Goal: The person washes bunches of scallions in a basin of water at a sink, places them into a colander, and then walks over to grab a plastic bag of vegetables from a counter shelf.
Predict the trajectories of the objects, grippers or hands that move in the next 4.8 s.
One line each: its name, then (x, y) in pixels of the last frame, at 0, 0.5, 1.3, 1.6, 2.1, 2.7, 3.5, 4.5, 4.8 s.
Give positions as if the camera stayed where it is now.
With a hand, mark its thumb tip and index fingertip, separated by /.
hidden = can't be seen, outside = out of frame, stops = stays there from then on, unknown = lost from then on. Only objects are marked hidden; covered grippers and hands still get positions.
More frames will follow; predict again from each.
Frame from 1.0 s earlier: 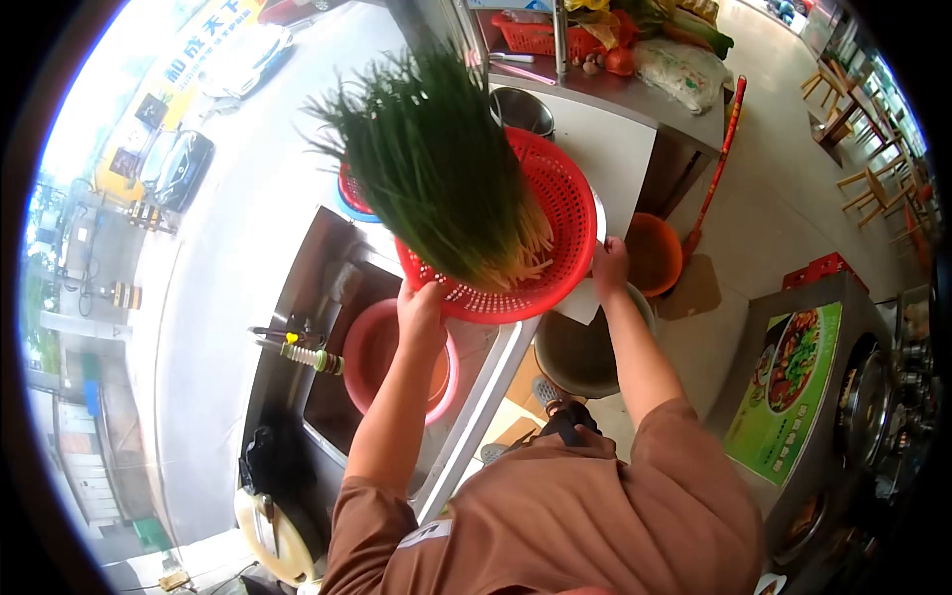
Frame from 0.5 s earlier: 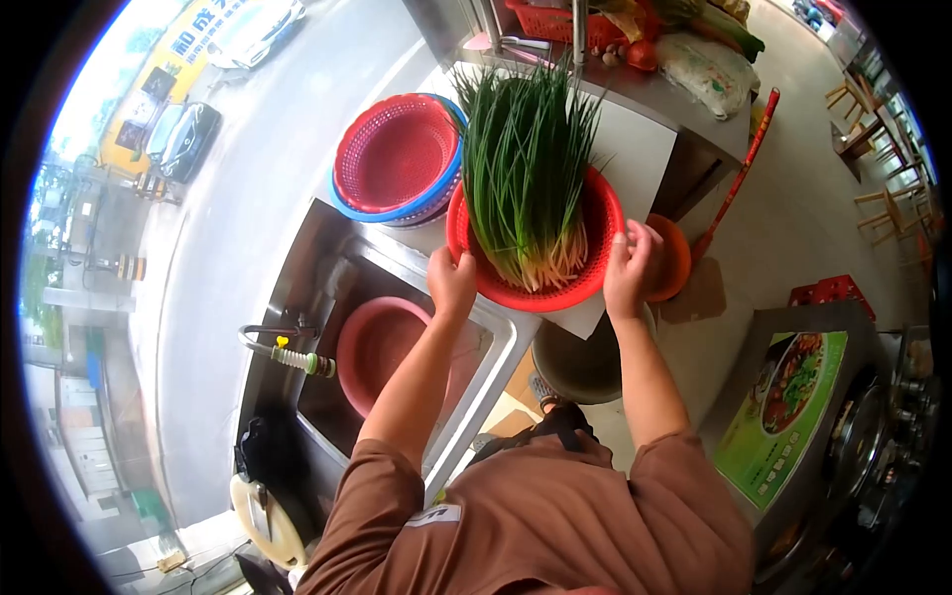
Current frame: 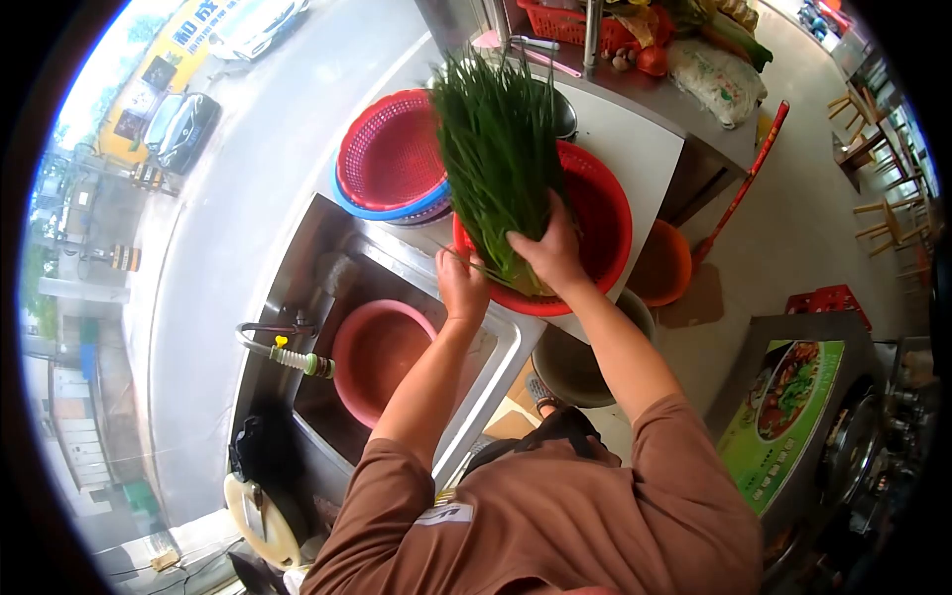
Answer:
red plastic colander: (544, 231) (544, 235) (545, 231) (547, 231) (548, 232) (554, 239) (560, 216) stops
bunch of scallions: (501, 176) (550, 182) (536, 178) (542, 186) (525, 202) (536, 198) (537, 190) (549, 183) (549, 183)
left hand: (473, 253)/(467, 248) (474, 255)/(466, 252) (476, 246)/(466, 239) (478, 244)/(467, 242) (489, 264)/(494, 255) (493, 268)/(489, 248) (484, 232)/(488, 222) (492, 313)/(468, 274) (489, 318)/(476, 292)
right hand: (517, 231)/(550, 187) (612, 227)/(629, 204) (519, 247)/(518, 217) (555, 219)/(560, 198) (553, 255)/(554, 213) (485, 202)/(512, 166) (574, 246)/(572, 242) (640, 287)/(654, 228) (722, 299)/(735, 252)

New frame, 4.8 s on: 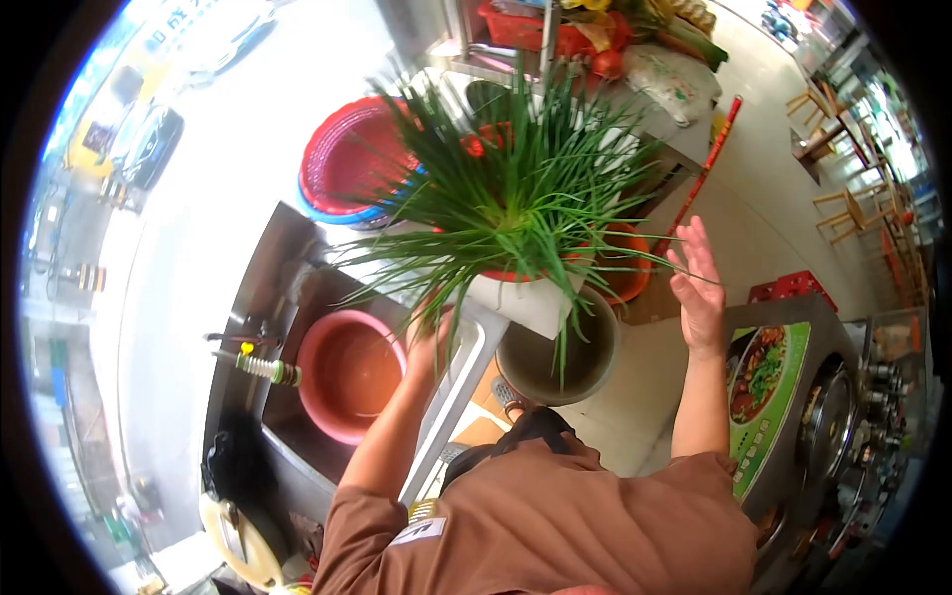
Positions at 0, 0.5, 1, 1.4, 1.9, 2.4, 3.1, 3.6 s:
left hand: (452, 315)/(438, 291) (424, 444)/(421, 434) (507, 536)/(503, 532) (500, 536)/(496, 535) (681, 384)/(671, 378) (660, 314)/(653, 318) (730, 310)/(731, 313) (745, 210)/(747, 215)
right hand: (680, 275)/(689, 231) (683, 331)/(680, 330) (702, 412)/(704, 411) (724, 417)/(723, 417) (796, 353)/(793, 351) (804, 292)/(801, 294) (709, 28)/(705, 22) outside

